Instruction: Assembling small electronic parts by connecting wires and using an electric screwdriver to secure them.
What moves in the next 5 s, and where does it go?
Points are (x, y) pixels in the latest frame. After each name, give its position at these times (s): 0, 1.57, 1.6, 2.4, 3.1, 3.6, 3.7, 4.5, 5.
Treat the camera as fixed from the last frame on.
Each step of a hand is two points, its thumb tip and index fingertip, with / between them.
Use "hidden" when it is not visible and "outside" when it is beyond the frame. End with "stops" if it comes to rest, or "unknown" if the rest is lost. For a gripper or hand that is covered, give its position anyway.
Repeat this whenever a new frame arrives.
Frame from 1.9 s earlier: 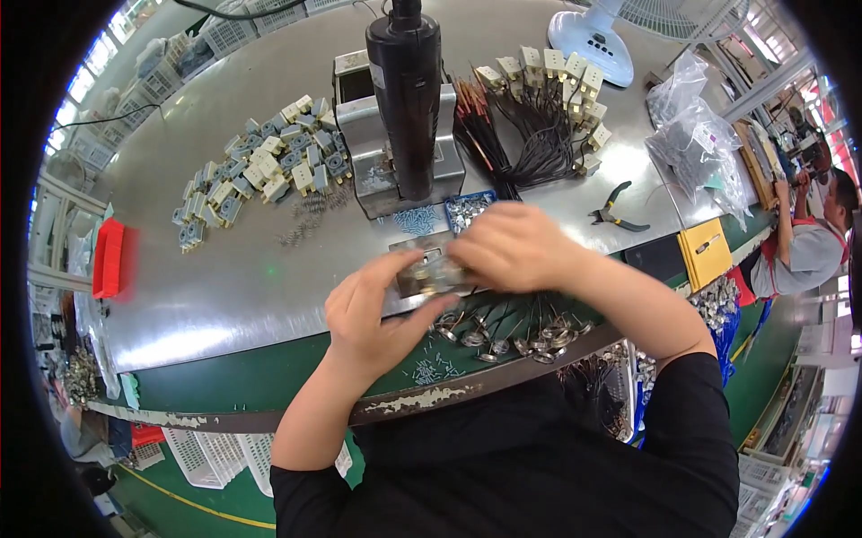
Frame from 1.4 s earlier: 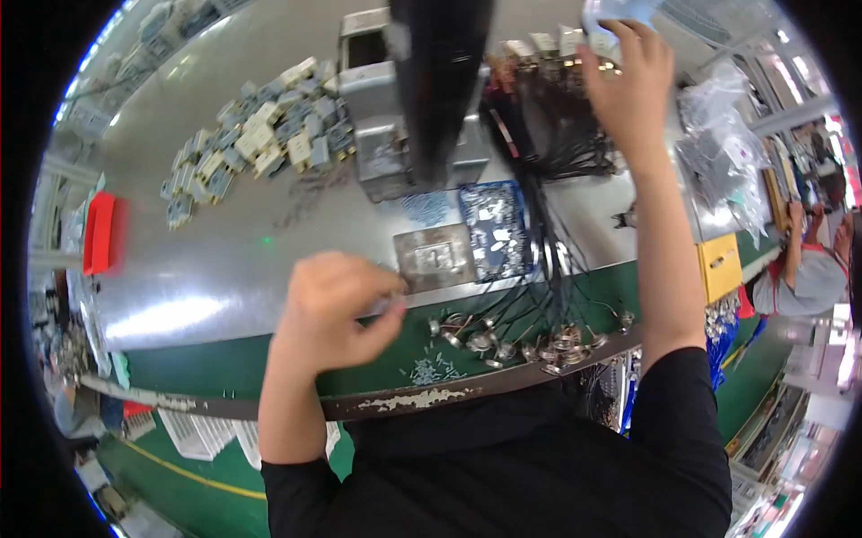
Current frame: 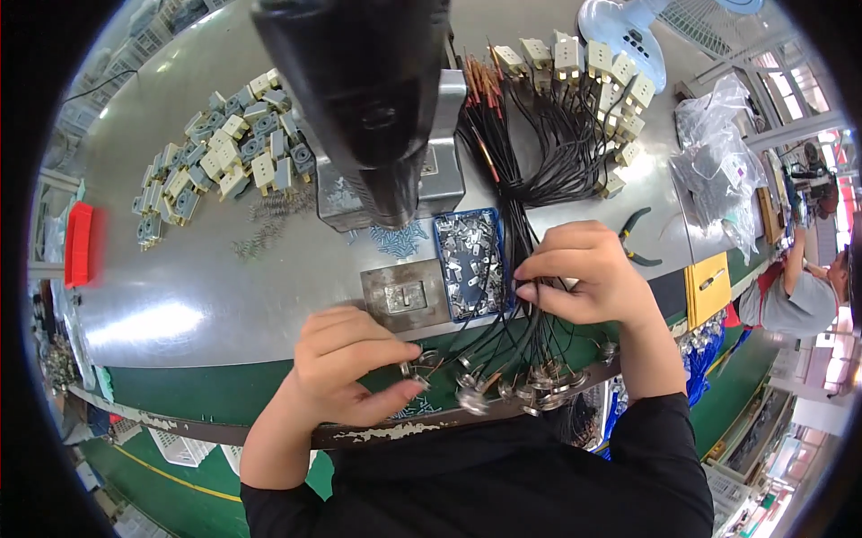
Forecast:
round metal disc with black wire: (416, 370) (378, 312) (378, 312) (414, 342) (378, 300) (401, 297) (463, 262) (420, 277) (447, 264)
grey and cream switch block: (233, 182) (233, 182) (233, 182) (233, 182) (233, 182) (233, 182) (233, 182) (229, 265) (313, 309)
left hand: (417, 381)/(410, 354) (365, 314)/(399, 278) (365, 314)/(400, 279) (425, 359)/(419, 339) (385, 297)/(396, 278) (352, 281)/(346, 250) (260, 209)/(244, 186) (236, 283)/(216, 239) (328, 328)/(298, 286)
right hand: (528, 287)/(524, 280) (418, 304)/(408, 293) (418, 306)/(408, 295) (415, 346)/(442, 325) (433, 309)/(386, 280) (449, 303)/(409, 261) (487, 284)/(469, 258) (471, 271)/(464, 249) (479, 250)/(473, 240)

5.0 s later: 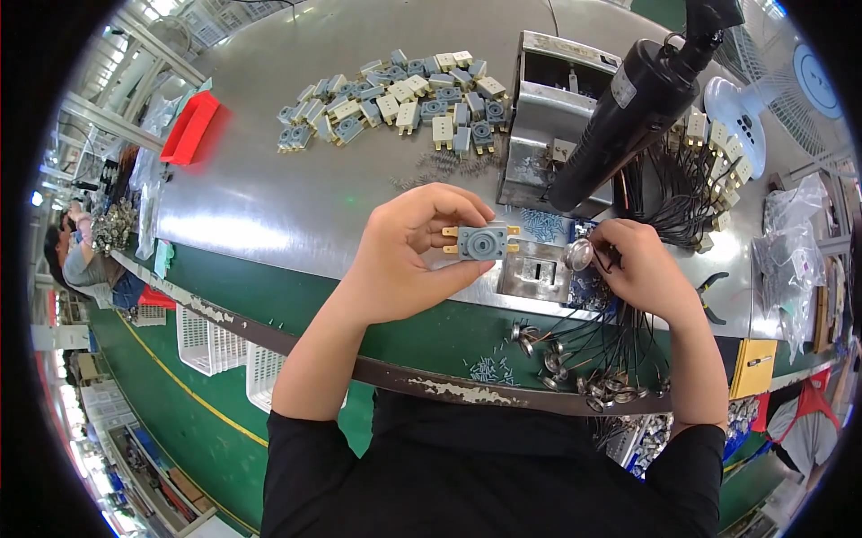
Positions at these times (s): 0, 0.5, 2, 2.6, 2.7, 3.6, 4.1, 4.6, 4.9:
round metal disc with black wire: (579, 254) (646, 246) (610, 257) (608, 238) (614, 229) (588, 242) (547, 242) (543, 267) (543, 271)
grey and cream switch block: (482, 242) (541, 274) (539, 268) (539, 268) (539, 268) (536, 269) (539, 268) (530, 269) (524, 270)
left hand: (483, 263)/(480, 218) (536, 288)/(546, 264) (458, 196)/(454, 187) (484, 216)/(491, 207) (497, 233)/(507, 228) (538, 282)/(538, 262) (545, 282)/(550, 227) (543, 281)/(549, 252) (540, 287)/(548, 259)
right hand: (600, 256)/(599, 245) (604, 248)/(608, 239) (619, 293)/(615, 279) (621, 259)/(615, 277) (628, 251)/(616, 269) (607, 267)/(602, 255) (575, 256)/(568, 244) (572, 273)/(567, 261) (572, 280)/(567, 270)

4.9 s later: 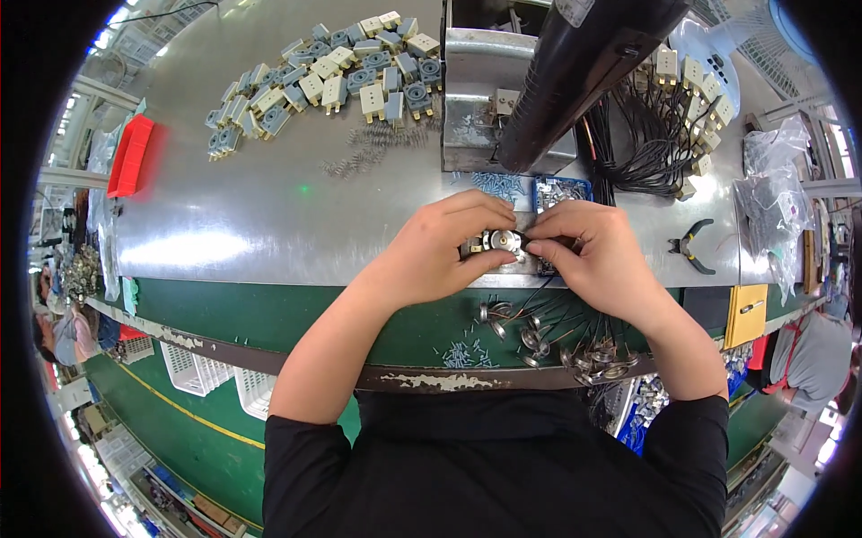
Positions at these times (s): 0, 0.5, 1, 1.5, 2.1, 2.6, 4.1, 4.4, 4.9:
black electric screwdriver: (576, 67) (576, 67) (576, 67) (576, 67) (576, 67) (576, 67) (636, 17) (625, 13) (632, 33)
right hand: (541, 248)/(534, 238) (548, 231)/(534, 223) (544, 224)/(532, 209) (553, 230)/(532, 220) (537, 222)/(503, 194) (527, 235)/(510, 195) (725, 3)/outside outside (725, 15)/outside

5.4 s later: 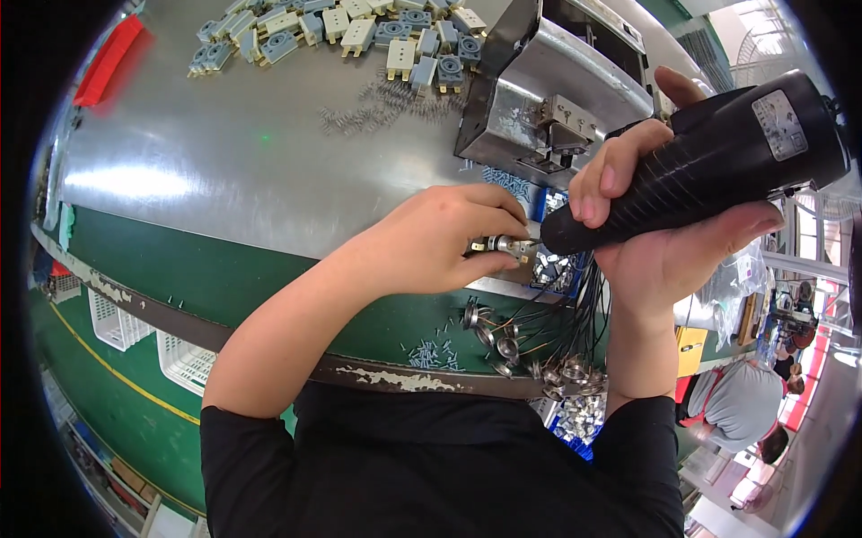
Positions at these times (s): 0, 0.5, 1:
black electric screwdriver: (700, 168) (700, 194) (695, 239)
right hand: (801, 289)/(654, 68) (782, 278)/(641, 93) (746, 351)/(663, 177)

